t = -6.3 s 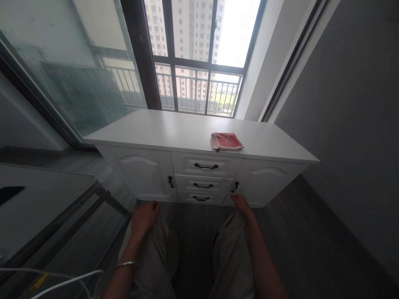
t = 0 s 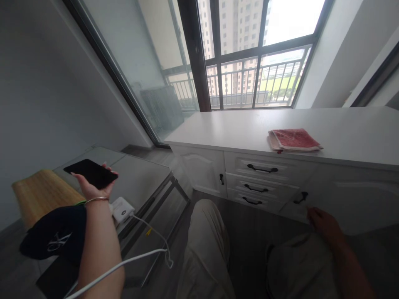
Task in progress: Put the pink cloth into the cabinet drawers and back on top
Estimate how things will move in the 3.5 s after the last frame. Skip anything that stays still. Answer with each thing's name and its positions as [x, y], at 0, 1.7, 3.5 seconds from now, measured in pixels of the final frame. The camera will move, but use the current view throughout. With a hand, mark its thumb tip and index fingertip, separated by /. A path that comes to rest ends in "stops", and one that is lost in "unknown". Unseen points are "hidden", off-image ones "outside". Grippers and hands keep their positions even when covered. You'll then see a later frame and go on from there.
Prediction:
smartphone with blue back: [91, 174] hidden [117, 187]
right hand: [305, 207]/[309, 219] [314, 209]/[316, 221] [317, 211]/[319, 222]

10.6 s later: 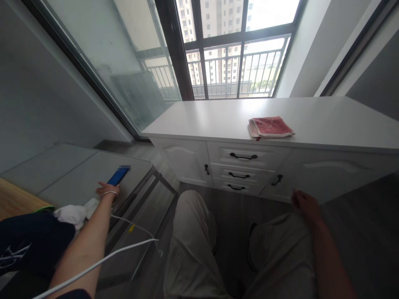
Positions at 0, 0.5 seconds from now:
left hand: [123, 180]/[100, 185] [149, 162]/[137, 153]

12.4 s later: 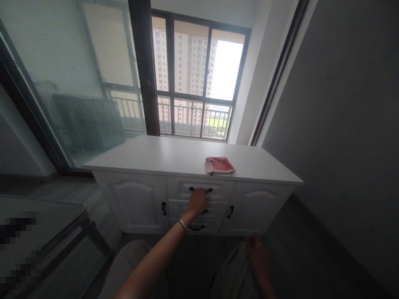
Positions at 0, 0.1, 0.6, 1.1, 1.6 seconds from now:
white drawer with black handle: [201, 189] [201, 189] [198, 209] [198, 233] [198, 233]
left hand: [209, 197]/[206, 193] [208, 197]/[206, 193] [205, 222]/[207, 213] [202, 255]/[208, 240] [202, 254]/[209, 240]

